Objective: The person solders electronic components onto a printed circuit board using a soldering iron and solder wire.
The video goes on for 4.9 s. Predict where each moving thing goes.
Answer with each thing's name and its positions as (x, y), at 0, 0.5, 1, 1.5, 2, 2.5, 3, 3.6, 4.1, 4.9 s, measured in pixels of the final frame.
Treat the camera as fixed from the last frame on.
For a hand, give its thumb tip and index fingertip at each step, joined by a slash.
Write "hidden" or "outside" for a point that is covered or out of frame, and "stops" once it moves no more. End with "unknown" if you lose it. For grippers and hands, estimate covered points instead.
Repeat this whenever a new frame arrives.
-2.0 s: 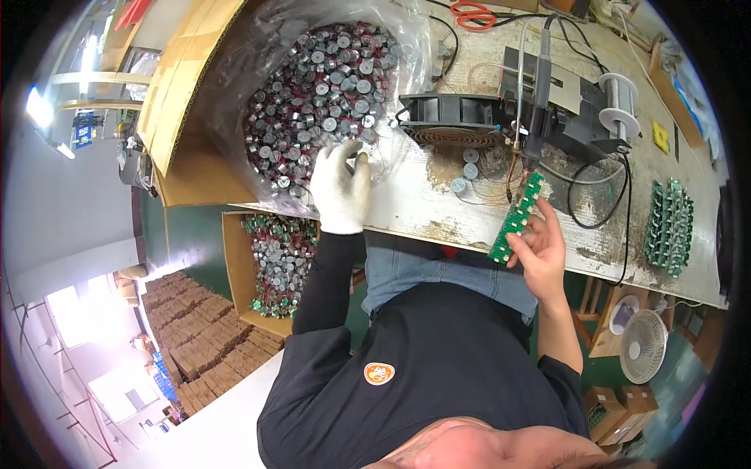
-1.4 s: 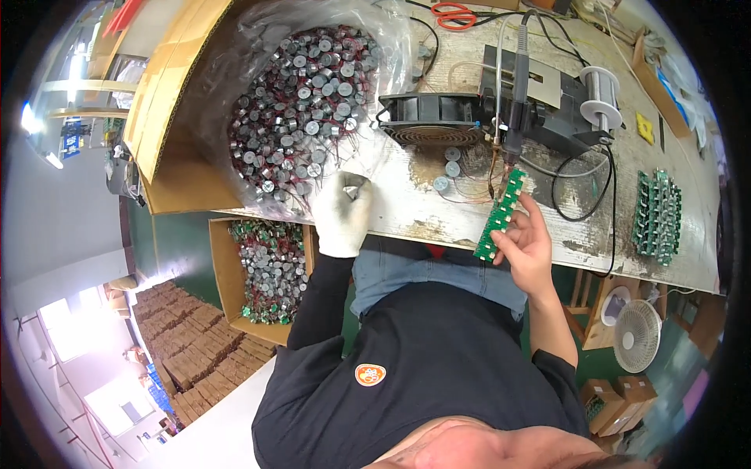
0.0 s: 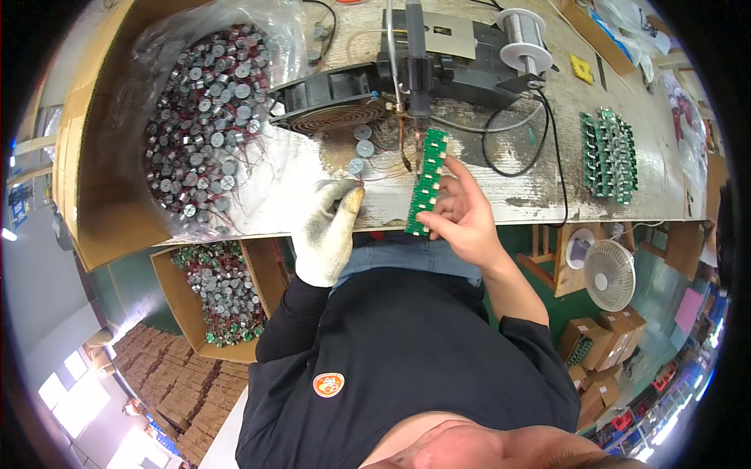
green circuit board strip: (427, 182) (426, 185) (430, 180) (431, 179) (429, 181) (429, 182) (430, 181) (429, 183) (431, 182) (441, 169)
round silver wired component: (340, 202) (378, 205) hidden hidden hidden hidden hidden hidden hidden (363, 163)
left hand: (358, 195)/(356, 188) (398, 200)/(397, 197) (402, 194)/(404, 197) (401, 193)/(404, 194) (404, 202)/(403, 201) (403, 203)/(402, 200) (411, 207)/(407, 204) (406, 187)/(407, 190) (406, 189)/(407, 191) (362, 202)/(346, 168)
right hand: (424, 217)/(443, 156) (425, 222)/(442, 159) (427, 218)/(446, 156) (426, 217)/(448, 153) (427, 217)/(447, 157) (427, 218)/(446, 158) (427, 218)/(445, 159) (426, 221)/(443, 161) (426, 222)/(444, 159) (432, 204)/(456, 151)

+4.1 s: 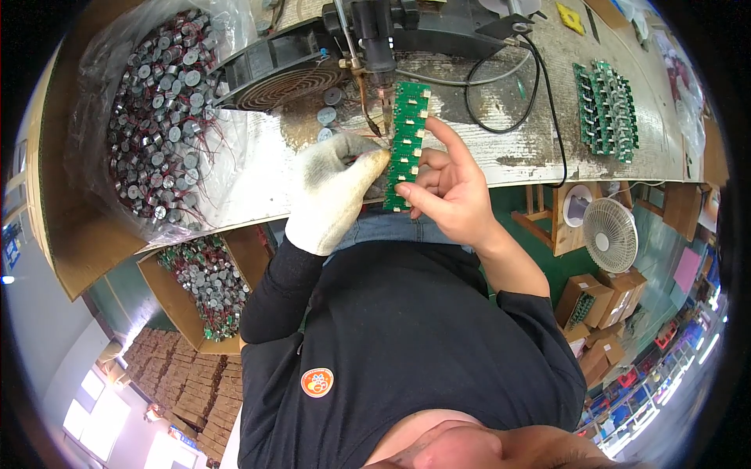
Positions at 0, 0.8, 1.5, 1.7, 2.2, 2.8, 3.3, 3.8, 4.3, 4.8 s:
green circuit board strip: (407, 145) (418, 130) (416, 127) (415, 127) (415, 129) (409, 130) stops
round silver wired component: hidden hidden (216, 78) (224, 101) (291, 153) (302, 156) (323, 151) (321, 148) hidden hidden
left hand: (379, 156)/(381, 158) (332, 175)/(308, 141) (212, 80)/(205, 77) (201, 104)/(204, 95) (273, 155)/(279, 144) (358, 164)/(355, 160) (385, 171)/(381, 170) (379, 157)/(379, 158) stops
right hand: (405, 191)/(420, 118) (411, 169)/(434, 107) (412, 161)/(435, 103) (410, 164)/(431, 104) (410, 169)/(430, 109) (405, 173)/(424, 108) (405, 165)/(423, 106) (409, 175)/(424, 110) unknown

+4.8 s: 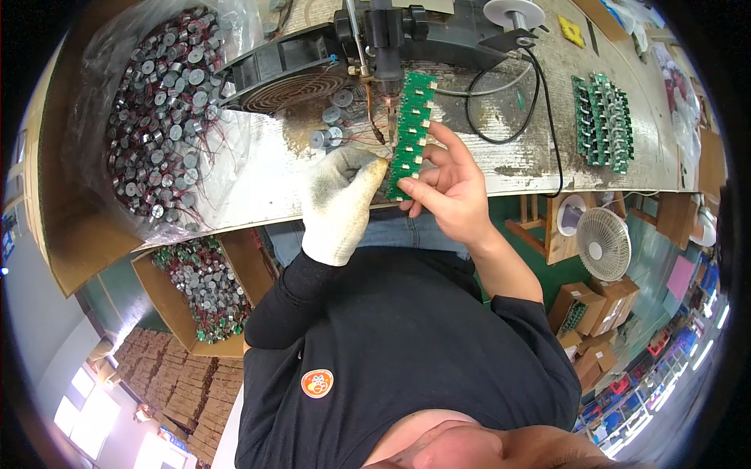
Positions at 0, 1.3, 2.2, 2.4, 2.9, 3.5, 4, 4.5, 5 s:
green circuit board strip: (412, 135) (412, 138) (411, 140) (411, 141) (419, 134) (429, 122) stops
round silver wired component: hidden hidden hidden hidden hidden hidden hidden (203, 119) (245, 170)
left hand: (377, 165)/(379, 162) (376, 166)/(379, 165) (377, 168)/(379, 171) (377, 169)/(380, 172) (353, 175)/(343, 156) (213, 151)/(206, 136) (224, 130)/(229, 121) (194, 123)/(189, 115) (217, 159)/(227, 148)
right hand: (408, 184)/(425, 122) (410, 186)/(424, 123) (408, 189)/(423, 127) (408, 189)/(423, 127) (421, 180)/(433, 125) (428, 163)/(439, 116) stops

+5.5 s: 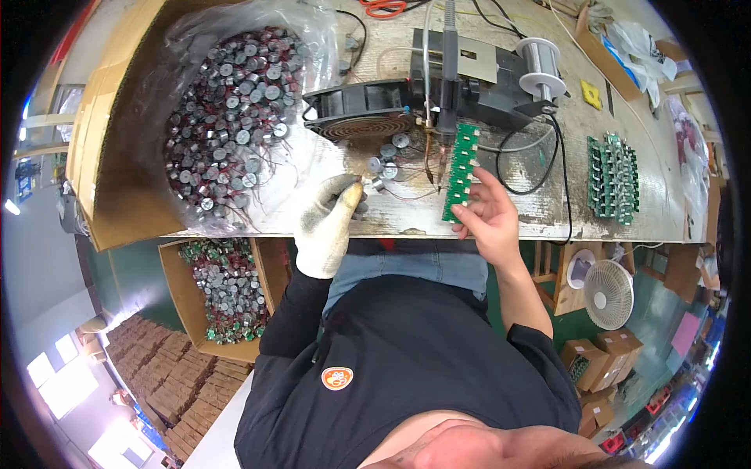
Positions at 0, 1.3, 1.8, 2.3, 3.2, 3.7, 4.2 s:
round silver wired component: hidden hidden hidden hidden hidden (279, 130) (284, 188)
left hand: (356, 189)/(356, 181) (418, 201)/(420, 201) (419, 203)/(425, 201) (422, 200)/(424, 201) (401, 212)/(395, 200) (267, 142)/(248, 136) (271, 184)/(269, 178)

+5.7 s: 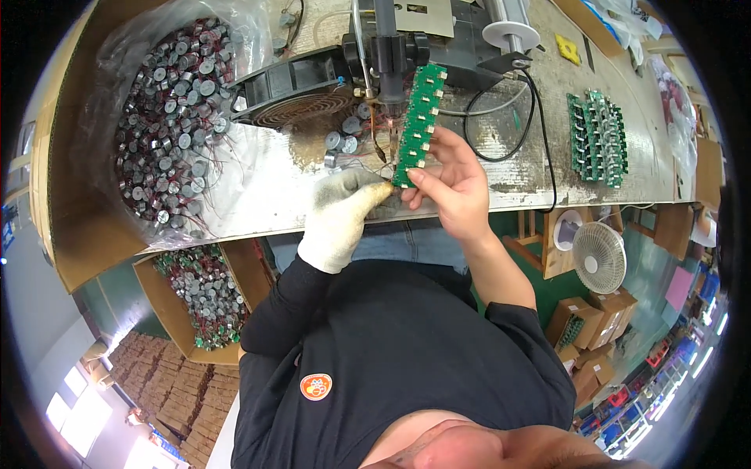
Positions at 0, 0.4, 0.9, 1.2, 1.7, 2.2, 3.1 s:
green circuit board strip: (420, 125) (422, 119) (424, 121) (424, 123) (423, 122) (419, 127) (423, 263)
left hand: (382, 185)/(386, 189) (382, 180)/(386, 187) (383, 183)/(386, 189) (382, 183)/(386, 187) (377, 180)/(385, 180) (374, 182)/(382, 180) (430, 255)/(431, 249)
right hand: (416, 175)/(426, 128) (417, 169)/(428, 122) (418, 172)/(428, 127) (417, 174)/(427, 128) (415, 174)/(428, 127) (413, 178)/(423, 133) (447, 297)/(464, 274)

